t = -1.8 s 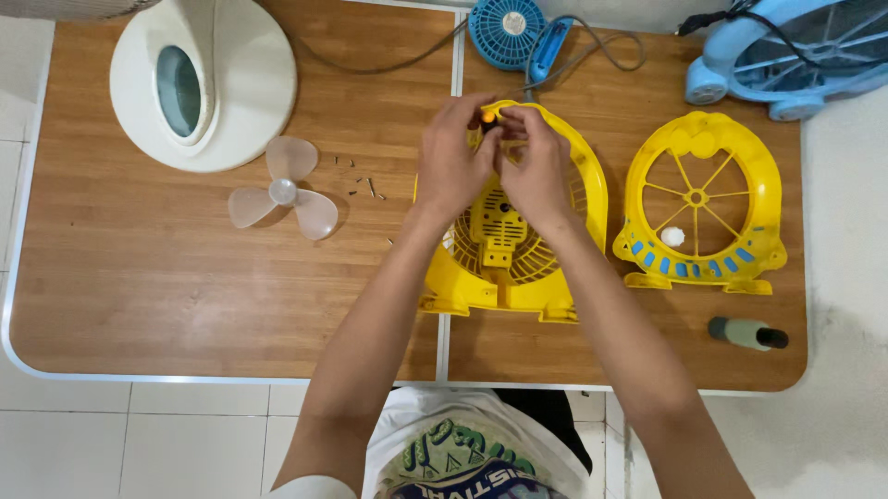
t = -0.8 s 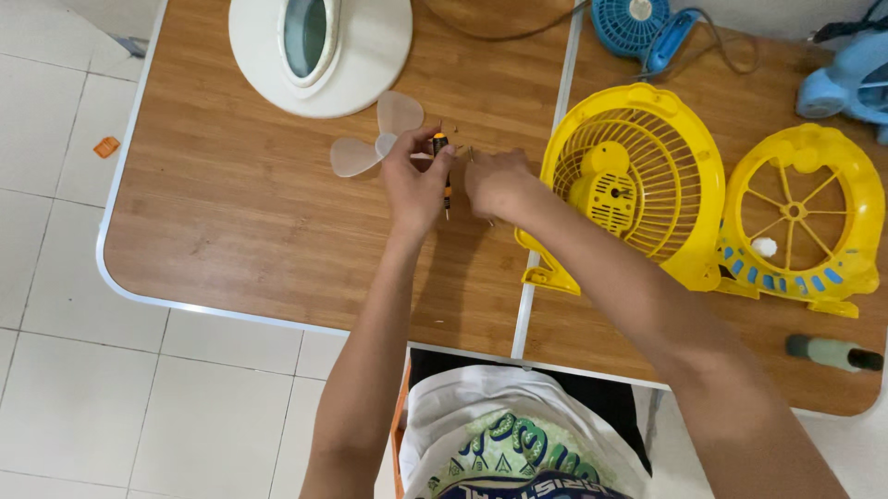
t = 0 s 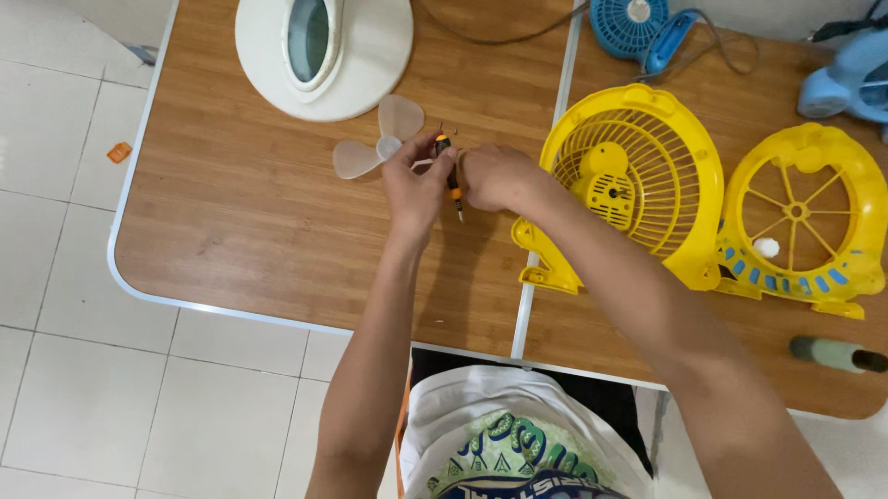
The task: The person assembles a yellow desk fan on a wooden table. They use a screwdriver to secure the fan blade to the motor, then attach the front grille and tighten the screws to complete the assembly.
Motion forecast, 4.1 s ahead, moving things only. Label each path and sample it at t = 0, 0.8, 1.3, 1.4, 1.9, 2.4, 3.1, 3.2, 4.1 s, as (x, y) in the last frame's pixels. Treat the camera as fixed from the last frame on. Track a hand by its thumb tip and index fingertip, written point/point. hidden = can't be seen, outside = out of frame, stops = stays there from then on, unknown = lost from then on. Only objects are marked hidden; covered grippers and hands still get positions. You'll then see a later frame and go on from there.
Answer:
black and orange screwdriver: (451, 173) (583, 166) (611, 174) (607, 173) (608, 172) (633, 171) (655, 172) stops
long metal screw: hidden (620, 184) (623, 200) (622, 204) hidden hidden hidden hidden hidden
left hand: (452, 151)/(444, 137) (594, 153)/(583, 125) (622, 174)/(617, 145) (619, 173)/(612, 146) (618, 174)/(613, 148) (640, 178)/(642, 148) (655, 185)/(665, 157) (654, 184)/(664, 157) (653, 190)/(673, 158)
right hand: (475, 192)/(477, 184) (625, 183)/(631, 171) (627, 205)/(625, 195) (624, 207)/(623, 200) (629, 216)/(619, 209) (660, 199)/(657, 183) (642, 200)/(649, 185) (642, 201)/(645, 186) (635, 204)/(638, 197)

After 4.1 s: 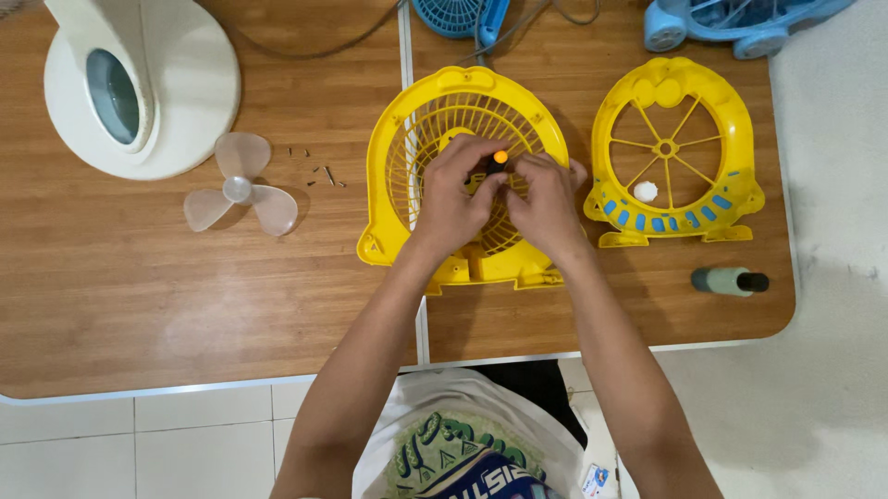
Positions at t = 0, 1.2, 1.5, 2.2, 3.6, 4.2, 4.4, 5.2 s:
black and orange screwdriver: (497, 164) (508, 165) (511, 171) (513, 175) hidden (511, 176) stops
left hand: (501, 176)/(505, 142) (516, 168)/(504, 154) (512, 178)/(517, 157) (519, 182)/(515, 166) (519, 177)/(527, 156) (521, 181)/(516, 168) (517, 180)/(525, 165) (518, 183)/(505, 169)

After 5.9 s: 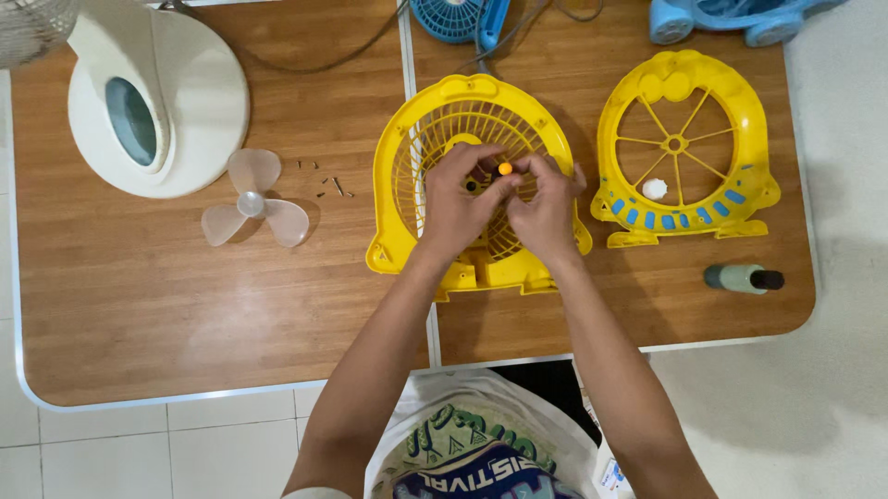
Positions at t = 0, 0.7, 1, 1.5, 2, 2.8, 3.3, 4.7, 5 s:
left hand: (516, 180)/(502, 152) (512, 181)/(513, 157) (517, 187)/(511, 166) (507, 176)/(515, 159) (515, 181)/(501, 172) (518, 177)/(497, 168) (516, 185)/(504, 174) (517, 182)/(512, 167) (526, 181)/(501, 175)

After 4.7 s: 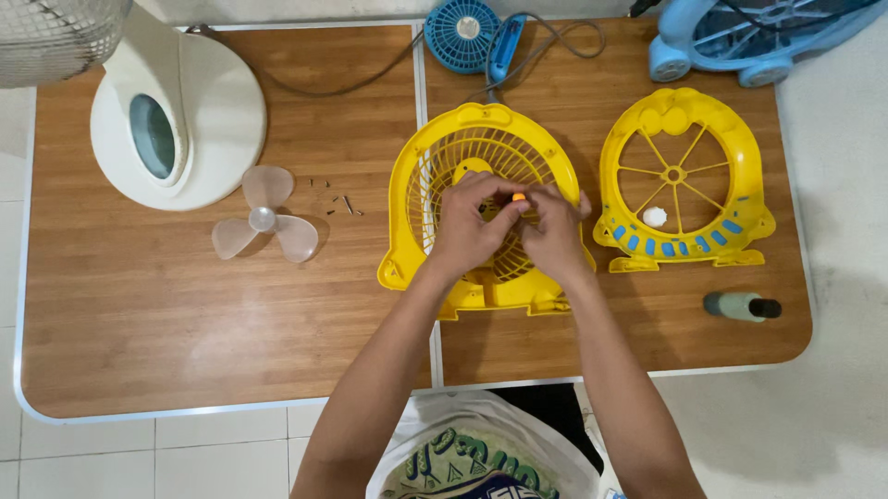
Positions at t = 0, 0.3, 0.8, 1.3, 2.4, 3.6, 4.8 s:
black and orange screwdriver: (518, 200) (522, 199) (522, 199) (519, 198) (459, 177) (313, 206) (442, 185)
long metal screw: (347, 204) (347, 204) (347, 204) (347, 204) (347, 204) hidden (471, 197)
left hand: (527, 205)/(523, 190) (536, 204)/(512, 197) (529, 205)/(528, 189) (534, 207)/(521, 189) (466, 177)/(460, 148) (305, 189)/(300, 174) (455, 186)/(443, 158)
right hand: (516, 218)/(508, 198) (516, 213)/(509, 197) (512, 211)/(513, 197) (514, 215)/(512, 195) (491, 216)/(502, 196) (367, 209)/(370, 192) (474, 201)/(474, 192)

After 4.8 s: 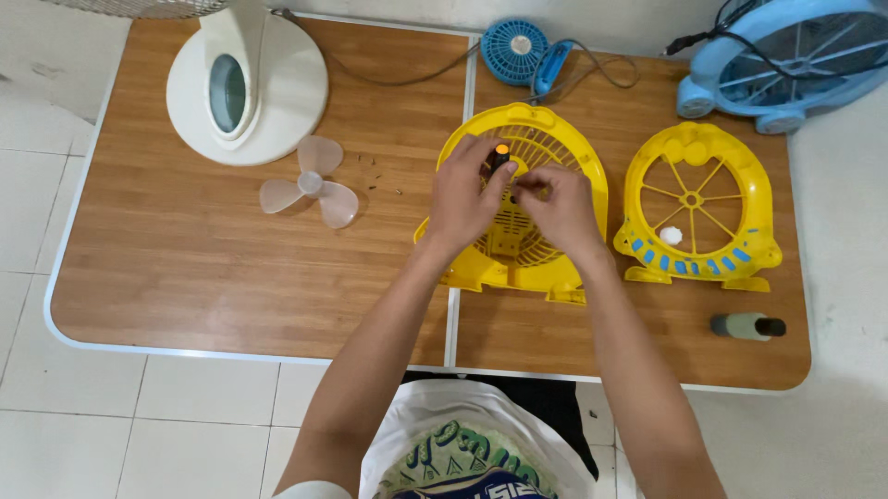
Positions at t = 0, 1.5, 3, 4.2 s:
black and orange screwdriver: (499, 165) (501, 171) (520, 178) (525, 177)
left hand: (511, 167)/(505, 142) (509, 169)/(506, 146) (526, 188)/(530, 157) (519, 185)/(526, 162)
right hand: (519, 191)/(520, 183) (508, 219)/(508, 198) (510, 216)/(512, 192) (533, 189)/(537, 156)

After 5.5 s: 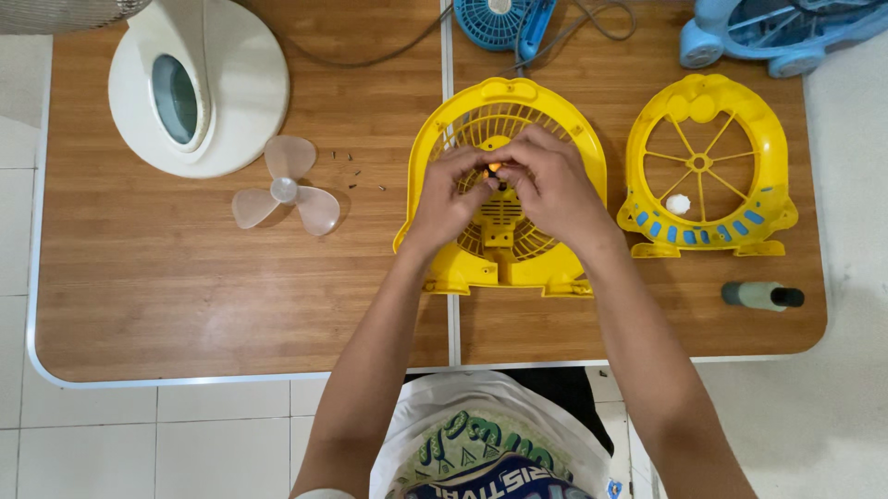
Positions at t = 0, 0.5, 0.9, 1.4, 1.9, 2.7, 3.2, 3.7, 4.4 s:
right hand: (504, 171)/(489, 157) (486, 166)/(517, 167) (498, 175)/(488, 162) (478, 169)/(518, 169) (495, 178)/(507, 165) (504, 178)/(488, 161) (483, 168)/(512, 166) (500, 174)/(485, 157) (483, 174)/(498, 163)

